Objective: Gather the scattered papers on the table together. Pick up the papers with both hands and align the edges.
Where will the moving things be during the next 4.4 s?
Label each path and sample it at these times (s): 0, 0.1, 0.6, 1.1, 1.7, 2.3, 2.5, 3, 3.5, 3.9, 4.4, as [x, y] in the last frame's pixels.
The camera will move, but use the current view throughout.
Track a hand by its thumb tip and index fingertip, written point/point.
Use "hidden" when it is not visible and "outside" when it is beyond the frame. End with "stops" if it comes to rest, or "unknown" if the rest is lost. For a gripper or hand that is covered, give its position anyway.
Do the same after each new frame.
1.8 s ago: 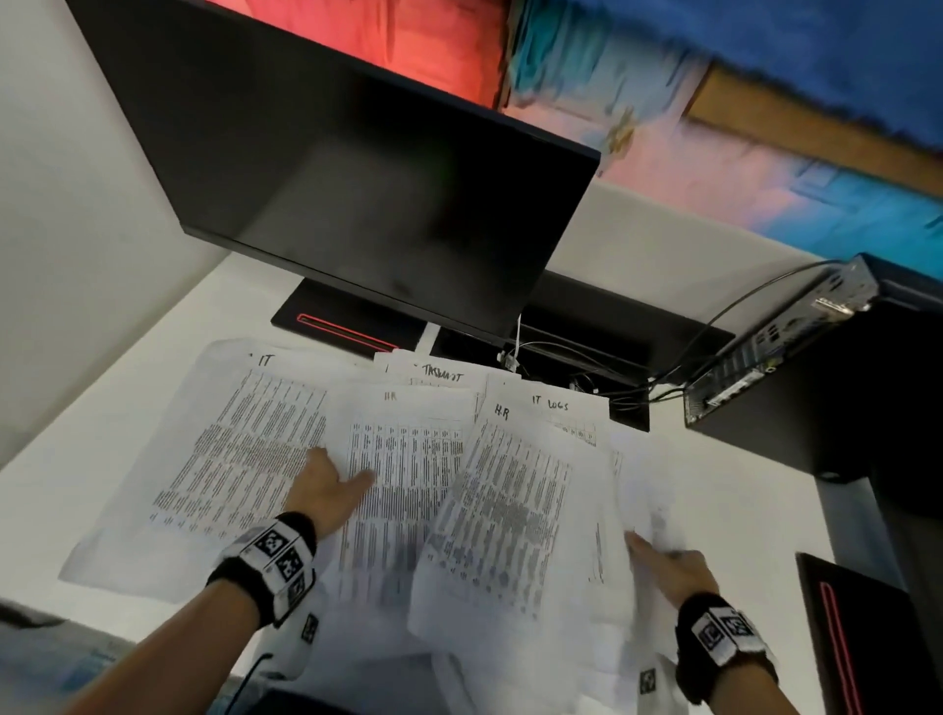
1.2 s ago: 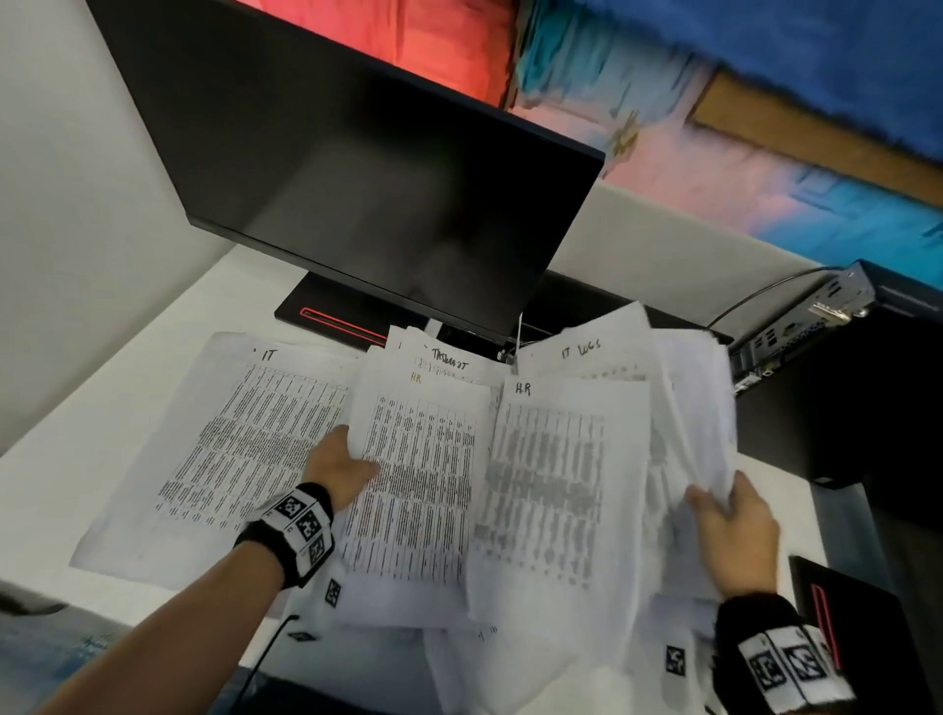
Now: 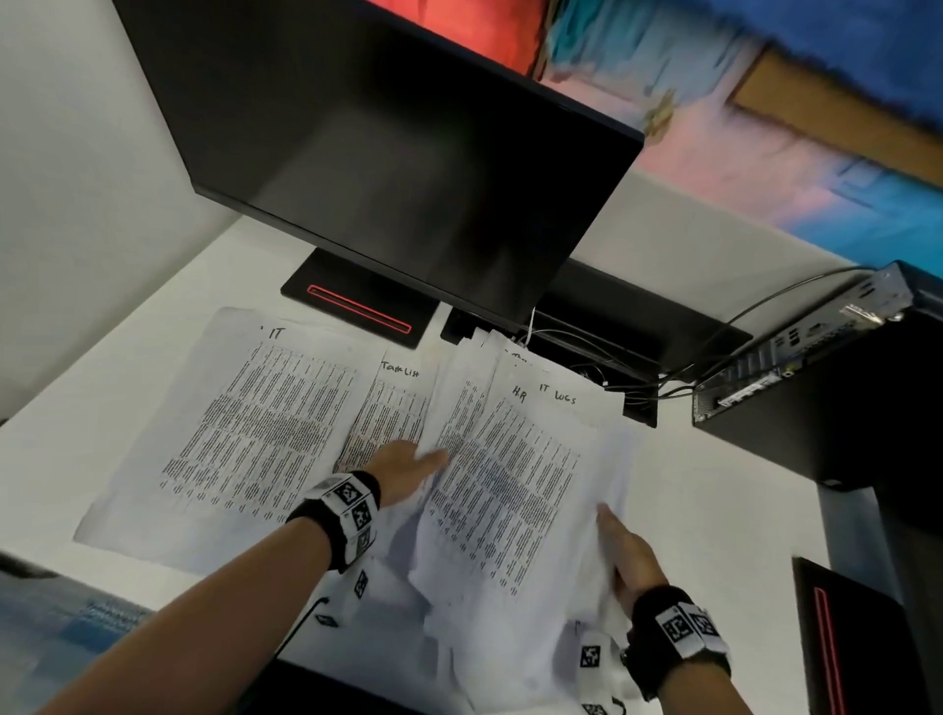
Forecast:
stack of printed papers: [513, 498] [521, 492] [555, 447] [620, 248] [553, 309] [428, 480] [422, 477] [396, 494] [524, 317] [476, 364] [460, 334]
printed sheet marked IT: [243, 435] [243, 435] [243, 435] [243, 435] [279, 442] [343, 414] [347, 406] hidden hidden hidden hidden
left hand: [452, 445]/[428, 474] [480, 451]/[447, 490] [484, 449]/[466, 413] [494, 313]/[456, 243] [313, 344]/[259, 325] [334, 414]/[307, 398] [352, 421]/[321, 412] [358, 430]/[330, 421] [413, 340]/[406, 282] [430, 341]/[426, 321] [324, 272]/[357, 261]
right hand: [591, 509]/[580, 523] [563, 496]/[562, 510] [583, 502]/[571, 490] [629, 377]/[644, 338] [598, 350]/[613, 332] [486, 457]/[498, 465] [479, 443]/[486, 466] [467, 497]/[488, 488] [583, 365]/[604, 320] [513, 415]/[532, 392] [559, 404]/[543, 388]

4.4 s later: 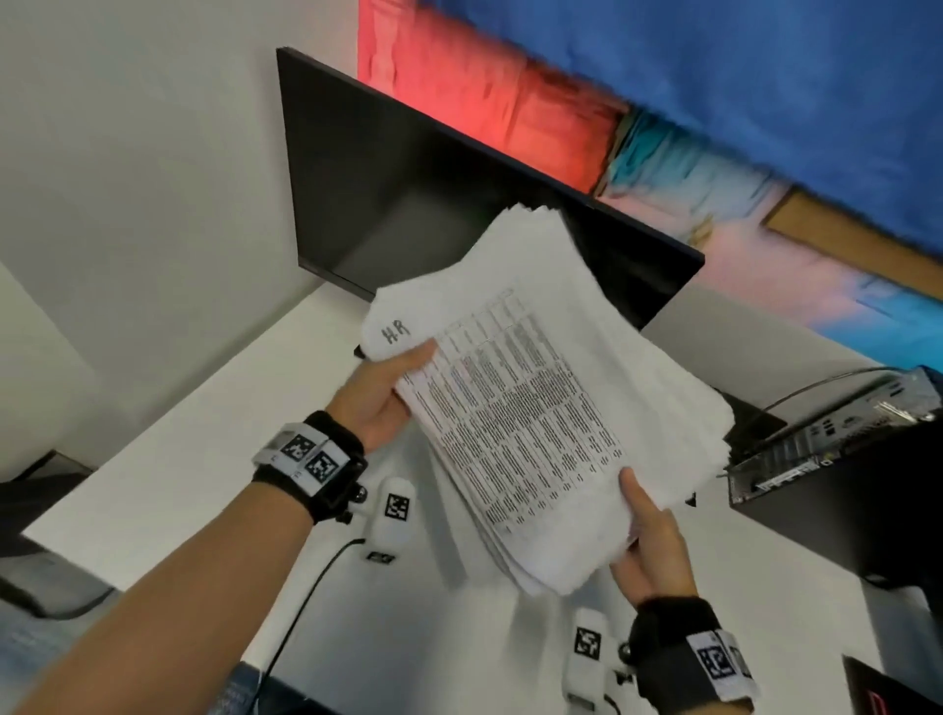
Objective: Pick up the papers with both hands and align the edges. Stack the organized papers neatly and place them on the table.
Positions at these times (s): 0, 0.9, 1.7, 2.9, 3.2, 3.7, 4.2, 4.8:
stack of printed papers: [538, 405] [507, 429] [500, 423] [491, 467] [468, 485] [505, 400] [545, 385] [494, 362]
left hand: [440, 348]/[452, 337] [430, 364]/[414, 362] [422, 327]/[412, 336] [423, 434]/[405, 412] [416, 431]/[418, 412] [415, 380]/[426, 351] [474, 356]/[468, 377] [389, 321]/[411, 284]
right hand: [623, 476]/[605, 459] [590, 488]/[625, 460] [625, 446]/[609, 437] [569, 485]/[578, 486] [550, 501]/[584, 494] [583, 472]/[591, 443] [524, 491]/[540, 480] [563, 447]/[552, 424]

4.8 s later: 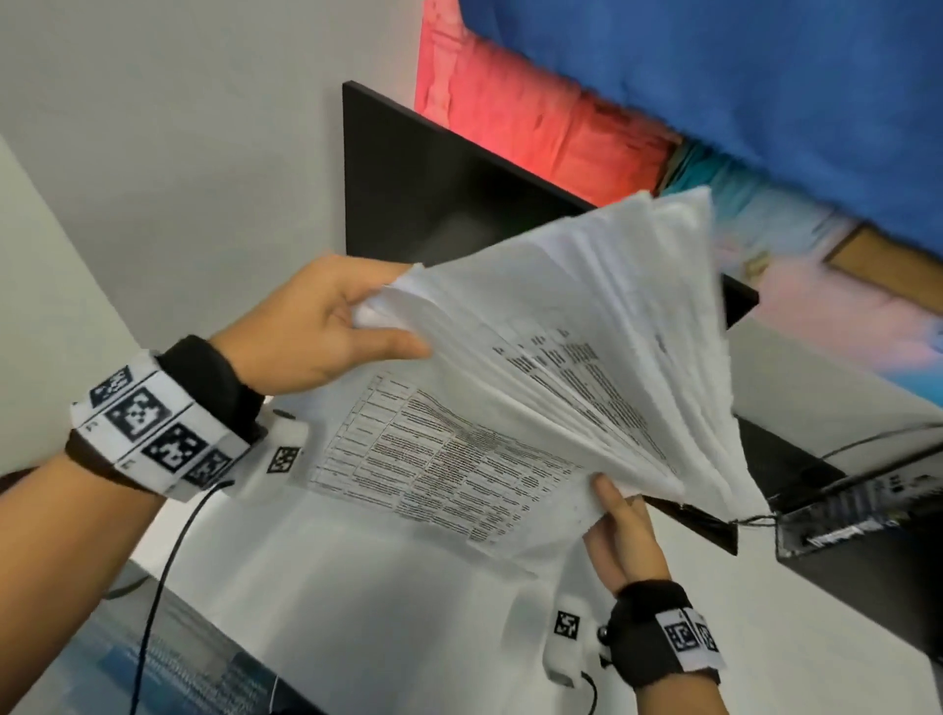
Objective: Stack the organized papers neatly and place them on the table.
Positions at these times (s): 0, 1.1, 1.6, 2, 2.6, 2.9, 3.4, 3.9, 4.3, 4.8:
stack of printed papers: [530, 391] [512, 442] [504, 444] [510, 451] [522, 451] [525, 445] [527, 438] [527, 429] [531, 435] [520, 389]
left hand: [429, 347]/[454, 312] [428, 363]/[412, 367] [441, 349]/[429, 365] [448, 388]/[440, 379] [457, 417]/[445, 386] [463, 410]/[439, 378] [447, 330]/[444, 356] [463, 366]/[441, 356] [464, 394]/[443, 375] [487, 317]/[476, 309]
right hand: [597, 483]/[585, 456] [576, 499]/[594, 481] [593, 498]/[631, 459] [621, 473]/[625, 463] [596, 507]/[606, 478] [591, 500]/[605, 479] [661, 462]/[643, 455] [614, 463]/[657, 447] [599, 491]/[621, 474] [582, 445]/[603, 399]

